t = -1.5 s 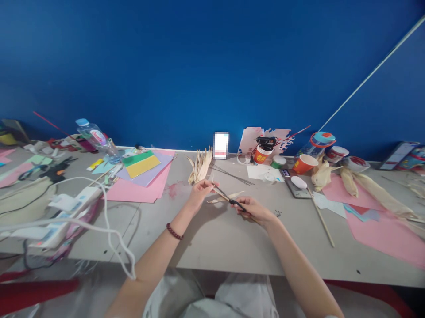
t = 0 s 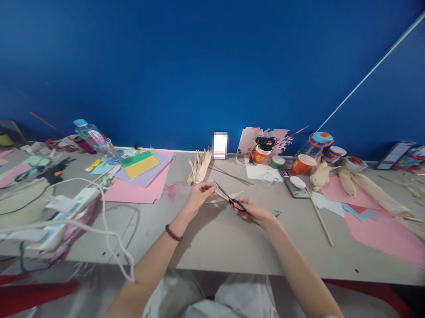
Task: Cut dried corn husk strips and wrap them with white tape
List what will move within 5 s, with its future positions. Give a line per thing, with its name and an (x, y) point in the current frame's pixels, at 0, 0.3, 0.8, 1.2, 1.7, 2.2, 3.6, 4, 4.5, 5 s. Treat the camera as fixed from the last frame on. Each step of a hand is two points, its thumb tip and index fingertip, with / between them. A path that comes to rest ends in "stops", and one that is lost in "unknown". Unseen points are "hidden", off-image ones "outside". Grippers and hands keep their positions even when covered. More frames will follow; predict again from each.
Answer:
black-handled scissors: (231, 201) (231, 201) (230, 201) (230, 201) (229, 202) (230, 202) (230, 201) (235, 192) (225, 185) (221, 187)
left hand: (218, 188)/(216, 189) (216, 187)/(215, 189) (218, 187)/(216, 190) (216, 187)/(215, 189) (215, 188)/(215, 189) (215, 187)/(212, 190) (215, 188)/(212, 192) (213, 186)/(209, 189) (207, 182)/(205, 187) (208, 182)/(206, 186)
right hand: (234, 205)/(232, 207) (232, 205)/(233, 208) (232, 205)/(232, 208) (233, 205)/(231, 208) (233, 206)/(230, 210) (233, 206)/(229, 211) (232, 206)/(229, 208) (236, 197)/(233, 200) (229, 187)/(229, 190) (223, 184)/(223, 182)

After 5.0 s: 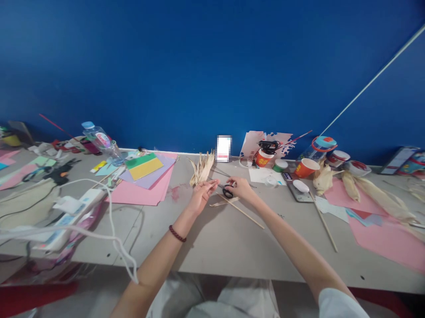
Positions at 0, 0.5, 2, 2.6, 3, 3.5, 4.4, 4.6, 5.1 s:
wooden stick: (240, 210) (240, 210) (240, 210) (240, 210) (240, 210) hidden hidden hidden (247, 196)
left hand: (212, 185)/(209, 188) (215, 187)/(213, 191) (217, 188)/(217, 190) (225, 194)/(223, 196) (221, 192)/(221, 193) (224, 195)/(225, 198) (218, 201)/(217, 200) (219, 204)/(219, 203) (220, 204)/(219, 204)
right hand: (226, 187)/(227, 184) (220, 183)/(218, 184) unknown

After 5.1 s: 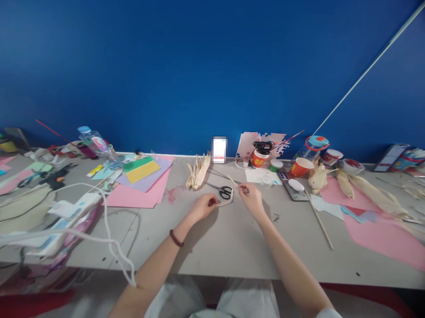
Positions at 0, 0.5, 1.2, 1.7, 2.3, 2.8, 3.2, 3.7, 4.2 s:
black-handled scissors: (222, 191) (222, 191) (223, 191) (226, 194) (224, 196) (219, 201) stops
wooden stick: (242, 196) (239, 193) (250, 207) stops
dried corn husk strip: (226, 202) (198, 176) (199, 176) (200, 176) (202, 175) (204, 178) stops
left hand: (217, 205)/(216, 205) (207, 185)/(201, 186) (209, 188)/(208, 182) (207, 186)/(207, 181) (207, 185)/(205, 179) (208, 185)/(204, 181) stops
right hand: (241, 189)/(238, 189) (244, 194)/(241, 194) (229, 194)/(226, 190) (230, 196)/(230, 197) (221, 200)/(221, 200) (217, 205)/(219, 206) stops

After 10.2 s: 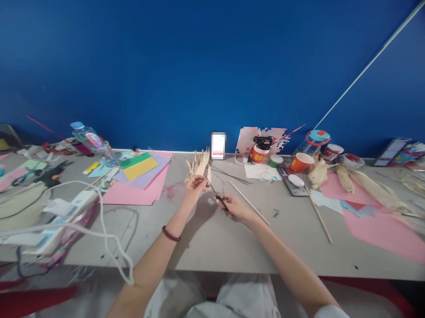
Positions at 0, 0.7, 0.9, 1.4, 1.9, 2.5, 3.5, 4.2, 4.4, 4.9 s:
left hand: (207, 181)/(204, 179) (211, 186)/(210, 188) (212, 185)/(210, 188) (212, 186)/(210, 187) (211, 189)/(210, 189) (211, 189)/(210, 189) (211, 190)/(209, 191) (209, 187)/(208, 188) stops

